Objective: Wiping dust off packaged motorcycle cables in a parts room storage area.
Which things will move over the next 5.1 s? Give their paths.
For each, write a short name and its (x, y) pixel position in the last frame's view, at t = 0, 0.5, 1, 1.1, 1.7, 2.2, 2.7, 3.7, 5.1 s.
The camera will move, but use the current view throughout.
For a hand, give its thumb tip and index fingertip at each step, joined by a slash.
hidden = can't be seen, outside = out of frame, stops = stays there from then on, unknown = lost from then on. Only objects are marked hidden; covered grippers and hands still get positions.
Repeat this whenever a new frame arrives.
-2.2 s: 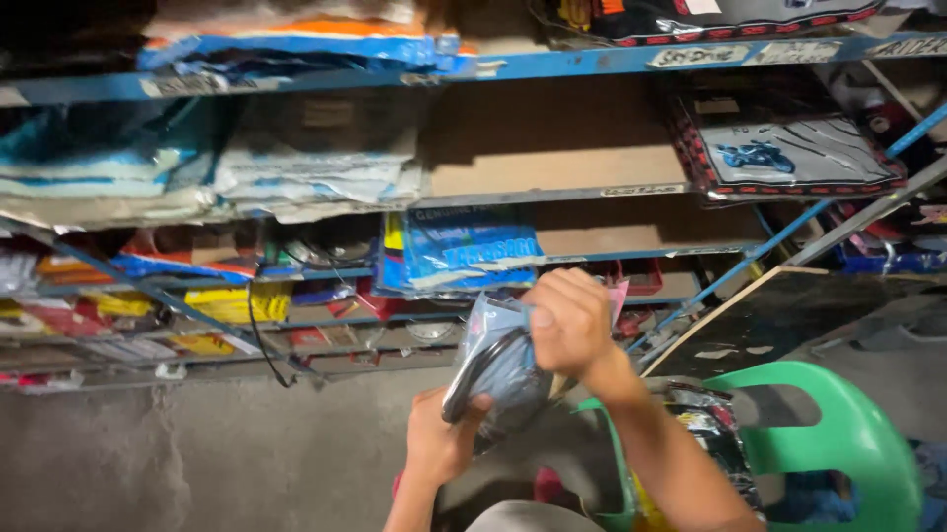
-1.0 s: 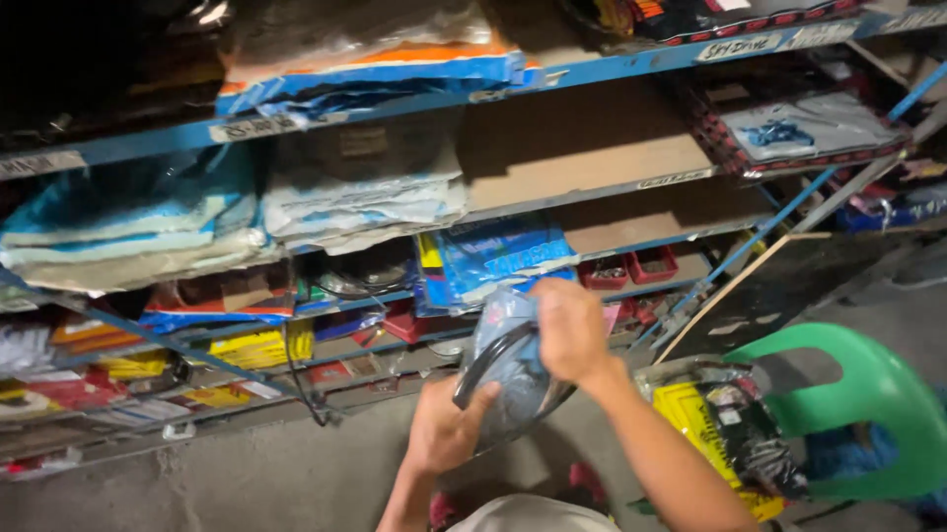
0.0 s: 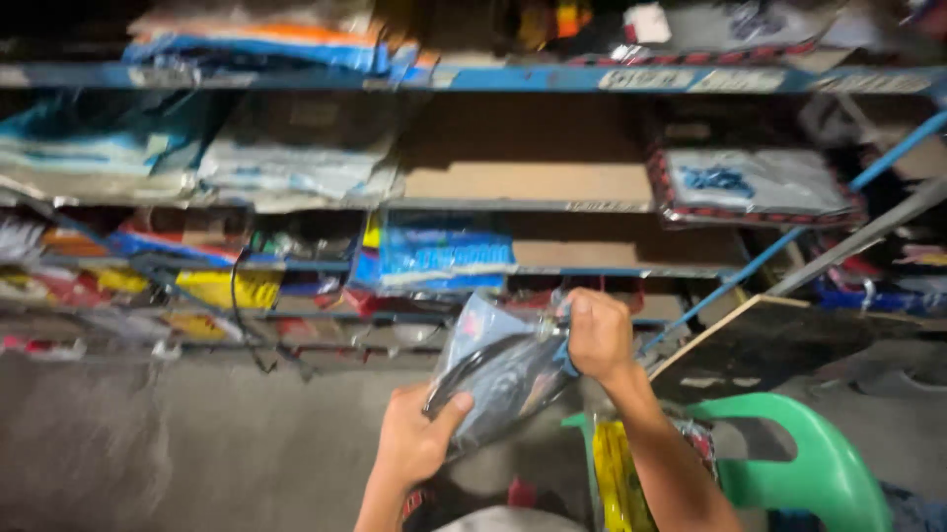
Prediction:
cable in black and pale blue plastic packet: (500, 372) (410, 379) (351, 365) (354, 364) (440, 343) (513, 268) (446, 355) (371, 394) (463, 391)
light blue wiping cloth: (564, 352) (469, 343) (384, 314) (410, 341) (496, 327) (593, 314) (485, 277) (431, 288) (503, 308)
left hand: (462, 405)/(451, 417) (373, 409)/(359, 428) (333, 398)/(321, 412) (320, 393)/(309, 410) (403, 371)/(389, 381) (480, 354)/(470, 363) (414, 399)/(411, 386) (319, 394)/(371, 385) (413, 443)/(402, 376)
right hand: (579, 302)/(565, 314) (475, 306)/(474, 317) (379, 316)/(395, 320) (420, 302)/(420, 303) (513, 287)/(504, 294) (644, 258)/(615, 294) (435, 345)/(435, 280) (431, 314)/(431, 321) (477, 313)/(482, 275)

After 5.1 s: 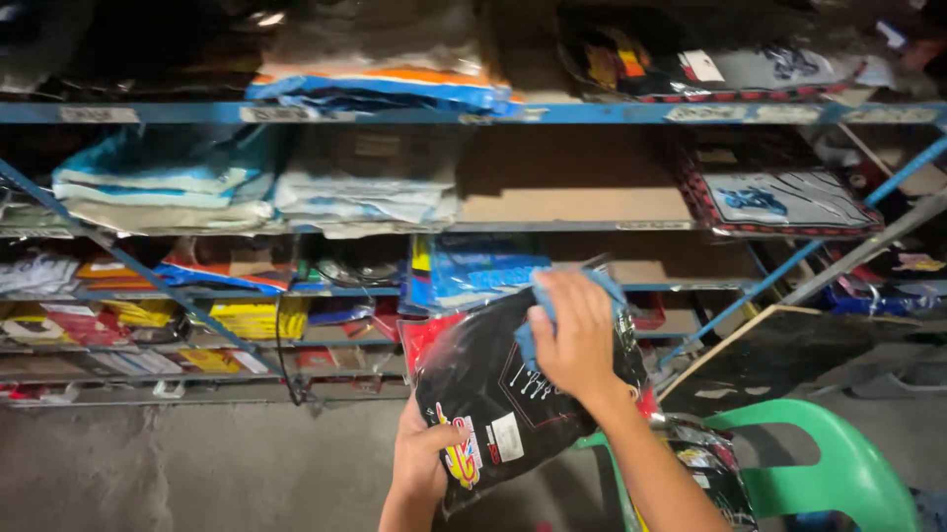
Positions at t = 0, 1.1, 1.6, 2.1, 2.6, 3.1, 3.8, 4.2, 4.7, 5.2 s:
cable in black and pale blue plastic packet: (511, 392) (423, 348) (489, 360) (536, 396) (480, 370) (410, 352) (472, 352) (527, 347) (483, 356) (364, 336)
light blue wiping cloth: (559, 307) (390, 316) (540, 272) (571, 307) (472, 304) (405, 277) (466, 310) (592, 232) (515, 293) (378, 304)
left hand: (462, 440)/(451, 375) (393, 352)/(373, 361) (447, 373)/(434, 377) (503, 402)/(488, 408) (449, 384)/(441, 379) (360, 372)/(357, 378) (455, 356)/(446, 320) (486, 359)/(474, 365) (457, 361)/(444, 358) (373, 334)/(359, 324)
right hand: (534, 311)/(539, 276) (362, 330)/(364, 308) (536, 289)/(536, 285) (574, 322)/(568, 317) (469, 340)/(459, 316) (384, 317)/(373, 290) (469, 308)/(485, 323) (578, 271)/(568, 253) (501, 287)/(518, 303) (377, 299)/(391, 304)

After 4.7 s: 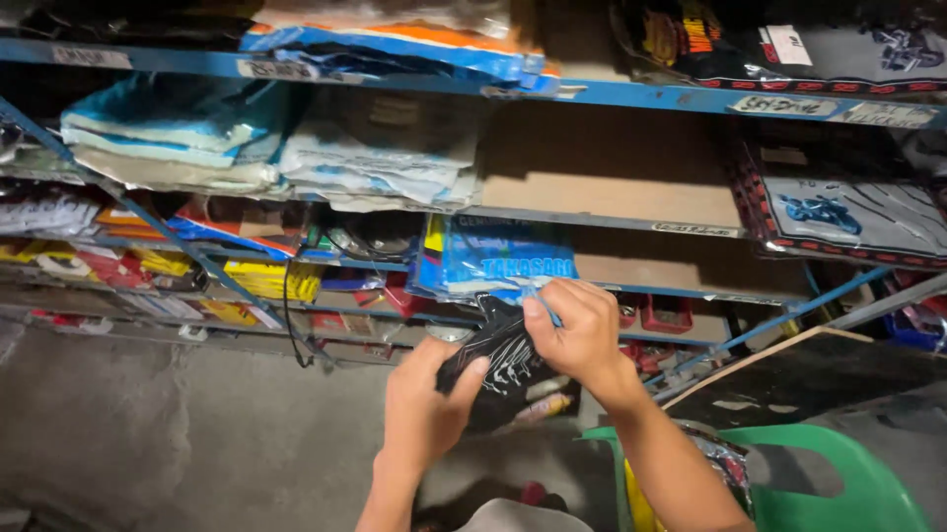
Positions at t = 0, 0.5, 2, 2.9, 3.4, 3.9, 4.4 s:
cable in black and pale blue plastic packet: (506, 366) (384, 337) (590, 392) (402, 374) (465, 366) (512, 395) (460, 352)
light blue wiping cloth: (545, 304) (401, 305) (534, 364) (400, 320) (519, 293) (533, 352) (525, 310)
left hand: (479, 368)/(466, 363) (394, 333)/(381, 322) (539, 384)/(536, 387) (403, 360)/(387, 355) (437, 353)/(440, 338) (503, 387)/(487, 348) (417, 358)/(408, 358)
right hand: (530, 296)/(547, 314) (400, 300)/(414, 306) (542, 371)/(544, 363) (407, 338)/(405, 315) (520, 326)/(530, 285) (539, 336)/(538, 341) (536, 301)/(530, 301)

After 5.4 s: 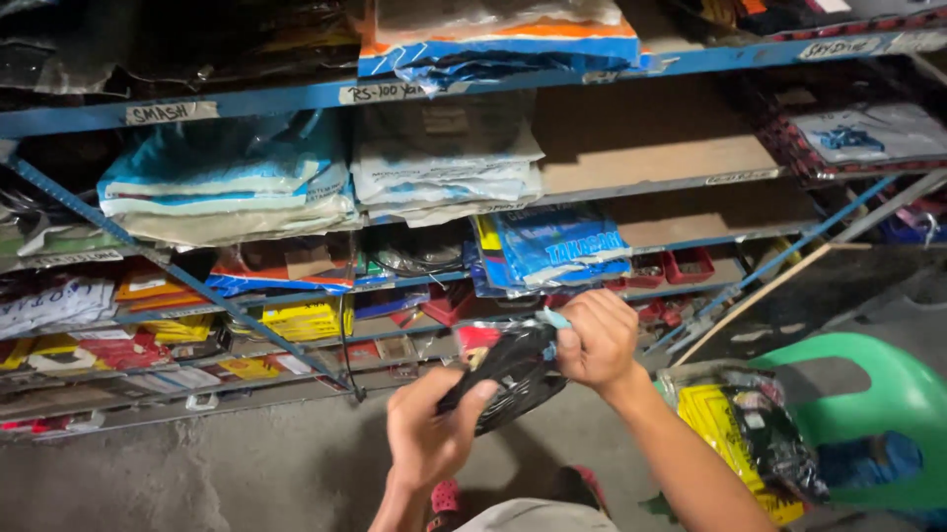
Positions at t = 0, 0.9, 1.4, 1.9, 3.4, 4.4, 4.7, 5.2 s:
cable in black and pale blue plastic packet: (506, 369) (638, 338) (546, 349) (467, 381) (628, 410) (441, 377) (479, 333) (583, 336)
light blue wiping cloth: (553, 325) (706, 319) (636, 339) (534, 323) (635, 329) (600, 317) (474, 346) (608, 328)
left hand: (483, 390)/(471, 393) (561, 362)/(562, 373) (503, 369)/(432, 343) (474, 357)/(463, 338) (600, 383)/(588, 381) (380, 360)/(384, 361) (419, 341)/(439, 341) (521, 348)/(539, 339)
right hand: (557, 323)/(558, 323) (738, 276)/(712, 295) (654, 302)/(644, 300) (511, 344)/(526, 334) (641, 338)/(634, 311) (628, 341)/(614, 292) (471, 430)/(452, 370) (611, 396)/(595, 340)

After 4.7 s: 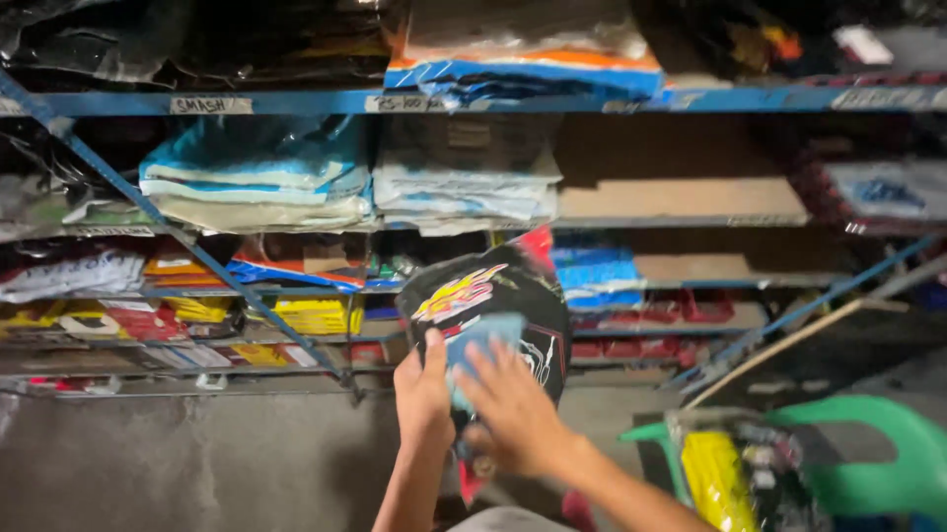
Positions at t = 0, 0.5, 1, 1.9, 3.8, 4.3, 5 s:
cable in black and pale blue plastic packet: (488, 340) (591, 354) (571, 354) (542, 355) (450, 391) (607, 326) (626, 341)
light blue wiping cloth: (482, 352) (615, 349) (571, 331) (528, 358) (465, 357) (531, 380) (642, 420)
left hand: (431, 340)/(450, 344) (527, 359)/(547, 353) (501, 375)/(529, 364) (472, 424)/(503, 389) (423, 435)/(452, 366) (633, 404)/(626, 341) (664, 463)/(654, 394)
right hand: (472, 433)/(459, 371) (613, 416)/(601, 358) (564, 400)/(560, 339) (512, 425)/(512, 363) (475, 415)/(484, 346) unknown

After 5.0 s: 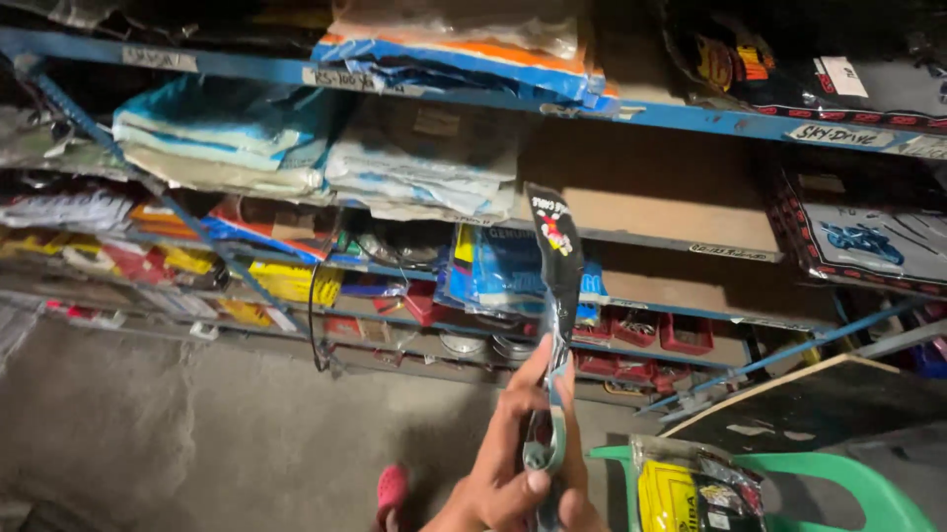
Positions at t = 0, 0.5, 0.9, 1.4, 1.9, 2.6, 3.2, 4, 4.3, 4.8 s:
cable in black and pale blue plastic packet: (550, 347) (430, 312) (458, 318) (566, 336) (496, 338) (394, 307) (504, 361) (449, 364) (392, 351) (452, 338)
light blue wiping cloth: (555, 429) (442, 365) (471, 335) (573, 354) (502, 343) (393, 329) (503, 367) (474, 292) (410, 312) (465, 323)
left hand: (544, 474)/(560, 405) (392, 390)/(429, 320) (431, 410)/(478, 318) (550, 399)/(567, 325) (492, 399)/(497, 342) (370, 339)/(414, 299) (488, 366)/(505, 314) (390, 375)/(448, 315) (370, 363)/(417, 292) (450, 380)/(475, 300)
right hand: (564, 473)/(553, 367) (418, 401)/(454, 313) (462, 377)/(488, 291) (575, 374)/(587, 299) (505, 362)/(500, 301) (401, 328)/(413, 263) (500, 377)/(506, 316) (459, 328)/(487, 259) (412, 325)/(451, 267) (447, 339)/(506, 261)

